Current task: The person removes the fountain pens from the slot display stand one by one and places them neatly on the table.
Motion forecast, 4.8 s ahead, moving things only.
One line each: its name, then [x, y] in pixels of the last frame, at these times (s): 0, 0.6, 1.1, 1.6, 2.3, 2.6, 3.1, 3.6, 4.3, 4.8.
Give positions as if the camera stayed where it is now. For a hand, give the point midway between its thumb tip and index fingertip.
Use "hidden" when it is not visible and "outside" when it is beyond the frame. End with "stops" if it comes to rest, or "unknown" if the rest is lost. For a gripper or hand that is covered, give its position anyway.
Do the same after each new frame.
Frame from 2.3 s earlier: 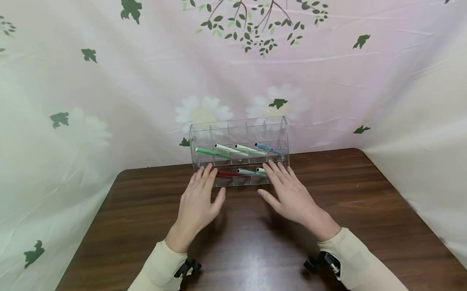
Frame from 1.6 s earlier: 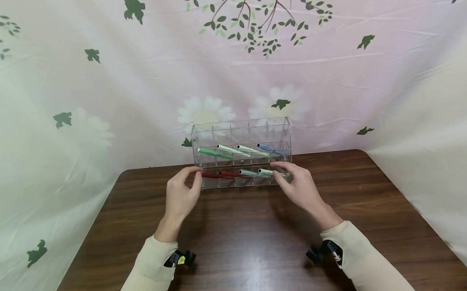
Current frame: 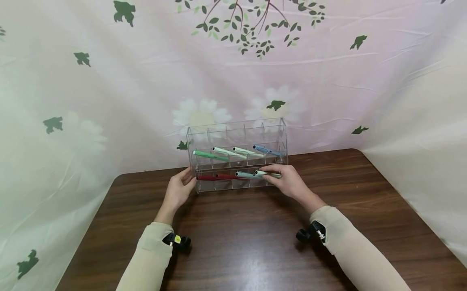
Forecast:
pale green fountain pen: [269, 175] [270, 173] [272, 169] [275, 163] [291, 168] [294, 176] [299, 188] [301, 194] [298, 198] [298, 198]
right hand: [265, 175] [267, 172] [272, 167] [280, 160] [295, 160] [298, 165] [301, 176] [302, 183] [300, 188] [302, 182]

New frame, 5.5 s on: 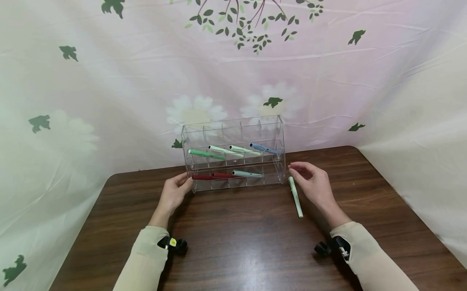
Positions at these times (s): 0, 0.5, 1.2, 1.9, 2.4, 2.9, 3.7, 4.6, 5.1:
blue fountain pen: [264, 149] [264, 149] [264, 149] [264, 149] [265, 148] [264, 148] [268, 140] [278, 137] [287, 148]
right hand: [295, 168] [287, 160] [275, 154] [267, 148] [263, 148] [262, 147] [270, 138] [280, 130] [288, 140]

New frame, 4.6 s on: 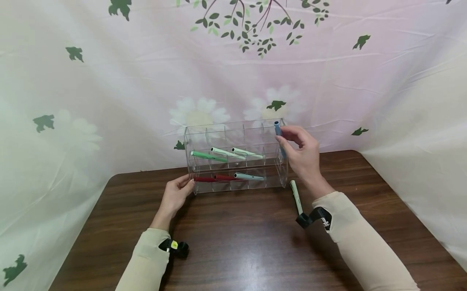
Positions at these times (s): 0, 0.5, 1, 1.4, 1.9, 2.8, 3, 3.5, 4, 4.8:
blue fountain pen: [281, 140] [290, 151] [297, 162] [301, 168] [303, 177] [307, 192] [308, 195] [309, 198] [305, 200] [305, 204]
right hand: [283, 133] [291, 144] [298, 151] [302, 157] [306, 164] [309, 179] [308, 183] [307, 188] [307, 188] [307, 179]

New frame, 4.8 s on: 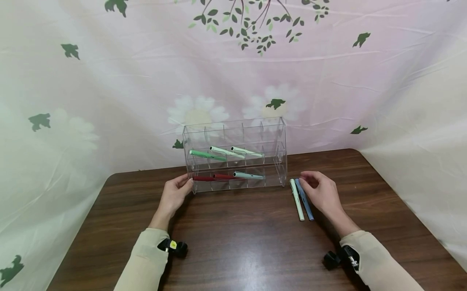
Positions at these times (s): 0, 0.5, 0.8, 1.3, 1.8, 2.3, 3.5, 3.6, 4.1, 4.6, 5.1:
gray-teal fountain pen: [249, 175] [249, 175] [249, 175] [249, 175] [249, 175] [249, 175] [247, 175] [248, 175] [251, 172] [256, 167] [260, 166]
right hand: [306, 178] [299, 172] [293, 170] [279, 171] [266, 173] [257, 174] [246, 176] [246, 176] [250, 171] [256, 166] [262, 165]

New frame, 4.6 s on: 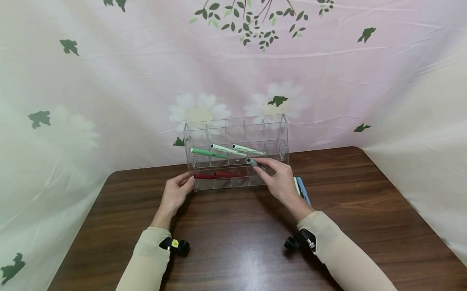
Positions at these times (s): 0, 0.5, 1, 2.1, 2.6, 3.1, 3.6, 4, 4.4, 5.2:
gray-teal fountain pen: [258, 166] [262, 164] [273, 165] [296, 174] [308, 182] [313, 191] [312, 196] [311, 195] [313, 202] [313, 202]
right hand: [257, 164] [264, 163] [275, 165] [299, 172] [308, 175] [312, 183] [311, 188] [313, 186] [315, 178] [306, 170]

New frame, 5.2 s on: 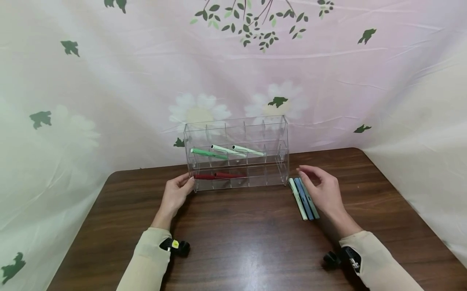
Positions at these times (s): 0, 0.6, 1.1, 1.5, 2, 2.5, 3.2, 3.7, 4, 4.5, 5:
pale green fountain pen: [248, 150] [248, 150] [248, 150] [248, 150] [248, 150] [248, 150] [248, 150] [248, 150] [249, 150] [251, 145] [257, 141]
right hand: [306, 171] [293, 166] [285, 161] [278, 157] [265, 152] [257, 148] [247, 151] [248, 150] [248, 150] [252, 145] [259, 141]

